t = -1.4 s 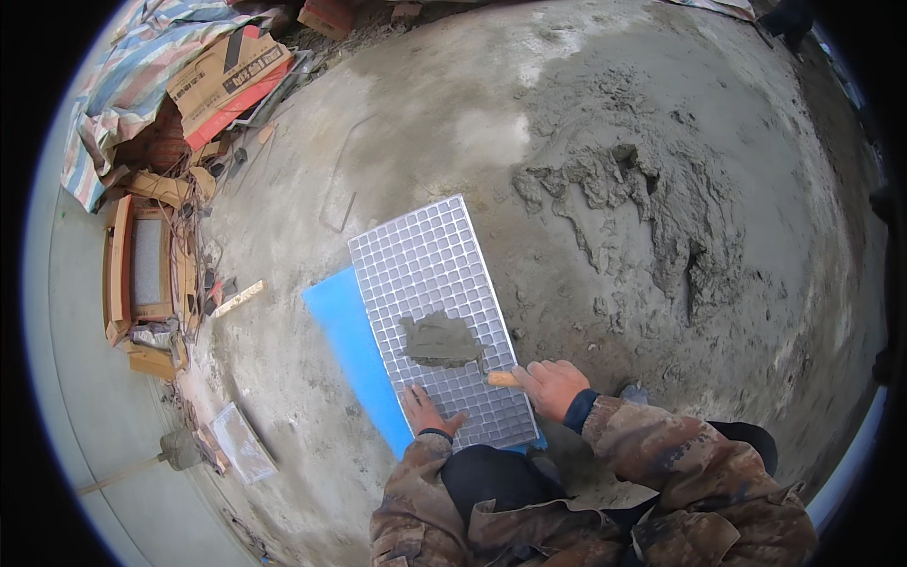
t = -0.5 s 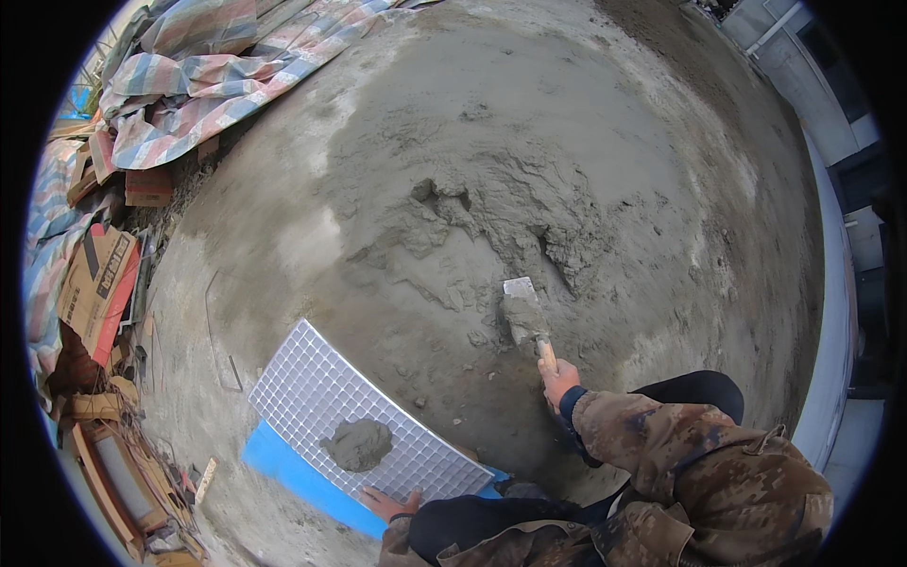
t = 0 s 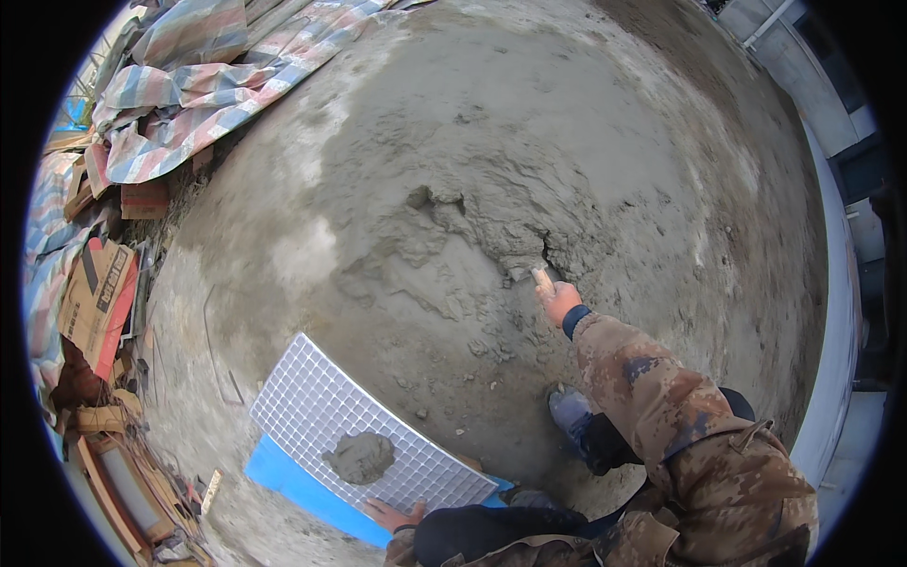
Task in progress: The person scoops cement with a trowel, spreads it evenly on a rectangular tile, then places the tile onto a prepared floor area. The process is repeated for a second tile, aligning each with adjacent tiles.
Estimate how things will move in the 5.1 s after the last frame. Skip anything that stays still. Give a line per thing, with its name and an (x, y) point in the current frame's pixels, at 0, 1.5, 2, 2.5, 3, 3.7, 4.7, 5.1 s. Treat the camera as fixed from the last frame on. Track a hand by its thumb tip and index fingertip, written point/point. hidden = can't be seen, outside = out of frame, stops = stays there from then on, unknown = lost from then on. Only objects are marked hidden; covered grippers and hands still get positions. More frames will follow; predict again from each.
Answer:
trowel with wooden handle: (533, 269) (383, 463) (382, 468) (502, 354) (501, 271) (499, 234) (351, 441) (334, 443)
right hand: (536, 290)/(547, 299) (440, 447)/(421, 442) (444, 461)/(425, 450) (516, 392)/(524, 402) (508, 290)/(516, 301) (514, 262)/(518, 270) (403, 420)/(382, 413) (374, 409)/(354, 413)

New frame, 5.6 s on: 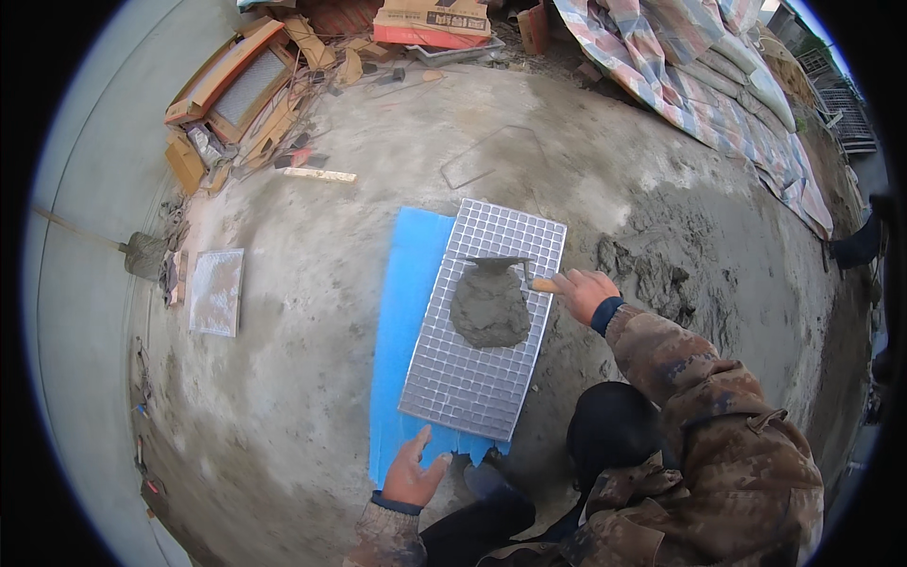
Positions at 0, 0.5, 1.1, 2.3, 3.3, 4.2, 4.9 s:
trowel with wooden handle: (519, 275) (525, 261) (511, 349) (527, 346) (483, 340) (487, 382) (511, 303)
left hand: (446, 460)/(424, 430) (516, 508)/(492, 474) (501, 499)/(481, 470) (498, 512)/(479, 483) (504, 512)/(484, 483) (509, 511)/(490, 481) (503, 512)/(483, 483)
right hand: (568, 294)/(561, 284) (553, 284)/(563, 296) (542, 350)/(552, 349) (565, 359)/(576, 371) (518, 344)/(537, 353) (530, 377)/(535, 361) (541, 311)/(553, 304)

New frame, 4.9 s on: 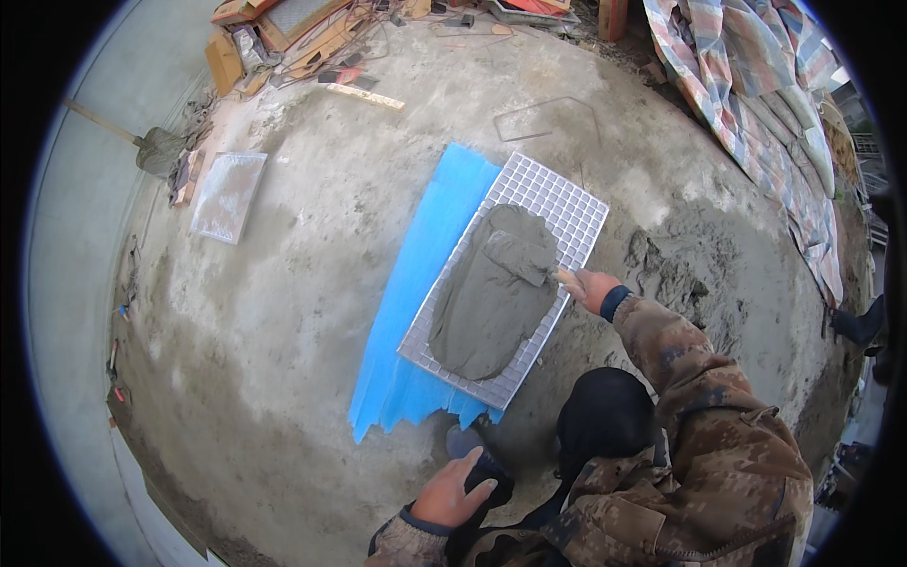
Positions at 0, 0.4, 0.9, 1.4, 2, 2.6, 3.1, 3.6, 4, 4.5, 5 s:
trowel with wooden handle: (539, 268) (519, 272) (477, 344) (483, 329) (475, 339) (538, 361) (553, 301) (539, 236) (550, 216) (566, 266) (566, 229)
right hand: (567, 284)/(579, 280) (552, 285)/(561, 302) (515, 348)/(527, 346) (529, 340)/(540, 326) (512, 354)/(525, 346) (585, 367)/(592, 353) (585, 330)/(596, 324) (555, 266)/(560, 271) (560, 248)/(570, 248) (592, 290)/(602, 294) (582, 251)/(577, 277)

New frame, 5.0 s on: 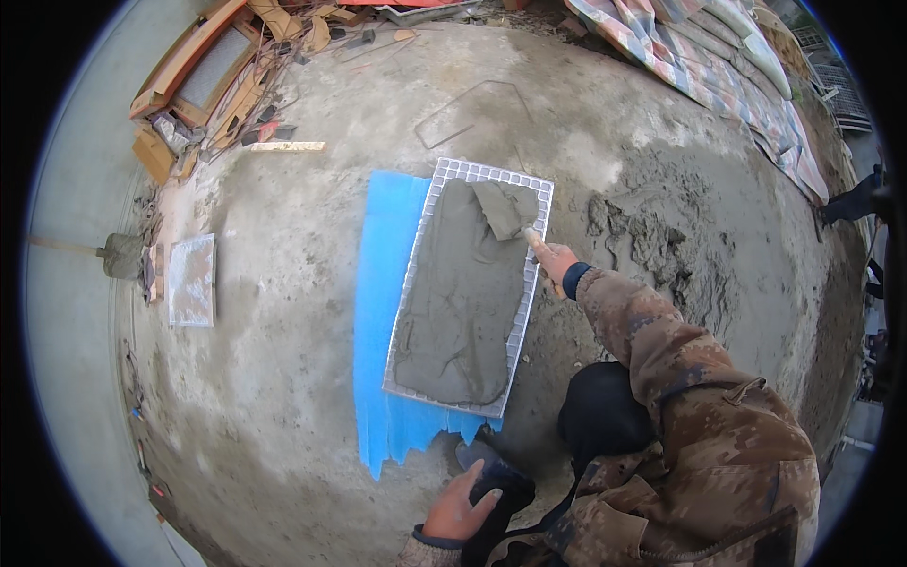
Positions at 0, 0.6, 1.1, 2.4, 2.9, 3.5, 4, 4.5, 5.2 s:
trowel with wooden handle: (512, 221) (482, 202) (520, 245) (490, 371) (449, 372) (511, 369) (542, 343) (551, 245) (530, 237)
right hand: (534, 239)/(537, 266) (502, 229)/(517, 229) (552, 260)/(566, 261) (530, 362)/(534, 345) (484, 370)/(499, 360) (552, 363)/(556, 345) (589, 350)/(598, 335) (580, 282)/(594, 277) (561, 271)/(573, 267)

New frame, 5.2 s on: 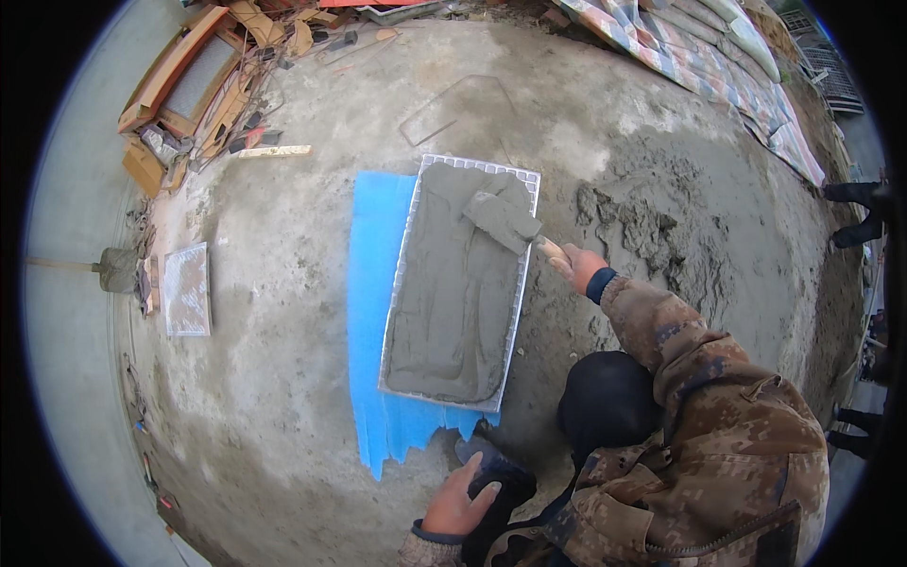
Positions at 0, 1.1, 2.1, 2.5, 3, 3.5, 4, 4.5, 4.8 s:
trowel with wooden handle: (519, 230) (482, 241) (506, 204) (542, 213) (548, 234) (535, 316) (529, 282) (479, 334) (464, 276)
right hand: (551, 262)/(564, 258) (515, 262)/(528, 255) (526, 228)/(541, 233) (558, 242)/(573, 248) (575, 254)/(585, 264) (581, 324)/(587, 316) (568, 298)/(579, 304) (530, 332)/(529, 314) (509, 290)/(519, 276)

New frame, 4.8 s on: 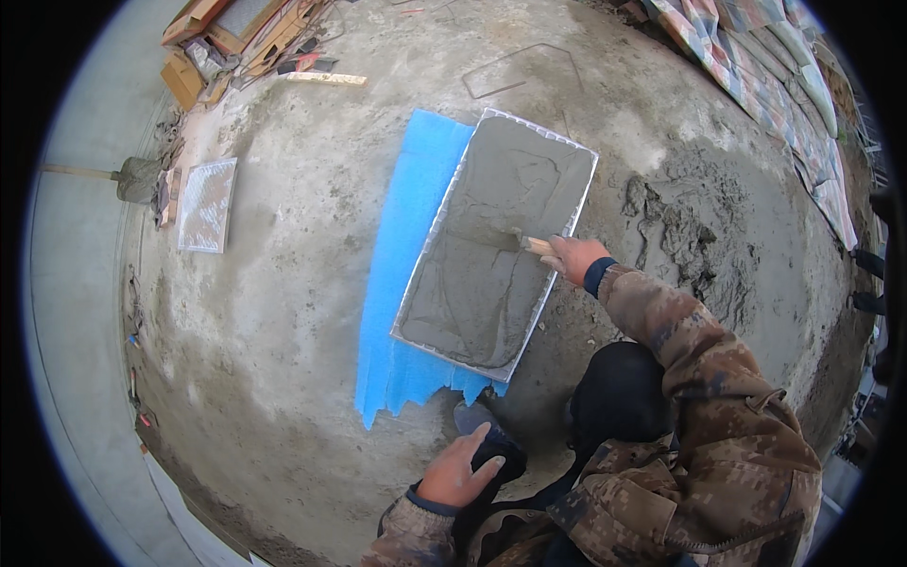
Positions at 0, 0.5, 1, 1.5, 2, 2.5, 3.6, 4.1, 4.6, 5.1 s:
trowel with wooden handle: (503, 237) (489, 311) (519, 314) (545, 340) (548, 360) (659, 288) hidden hidden hidden hidden
left hand: (500, 461)/(485, 425) (499, 459)/(485, 421) (499, 458)/(483, 421) (499, 461)/(484, 423) (501, 458)/(487, 419) (497, 453)/(481, 417) (468, 404)/(451, 382) (435, 364)/(428, 363) (421, 353)/(425, 351) (411, 344)/(420, 343)
right hand: (546, 261)/(558, 250) (530, 318)/(540, 309) (562, 323)/(570, 314) (592, 341)/(596, 328) (595, 356)/(596, 341) (660, 325)/(659, 336) (578, 254)/(579, 259) (582, 249)/(584, 251) (573, 260)/(577, 262) (551, 286)/(557, 279)

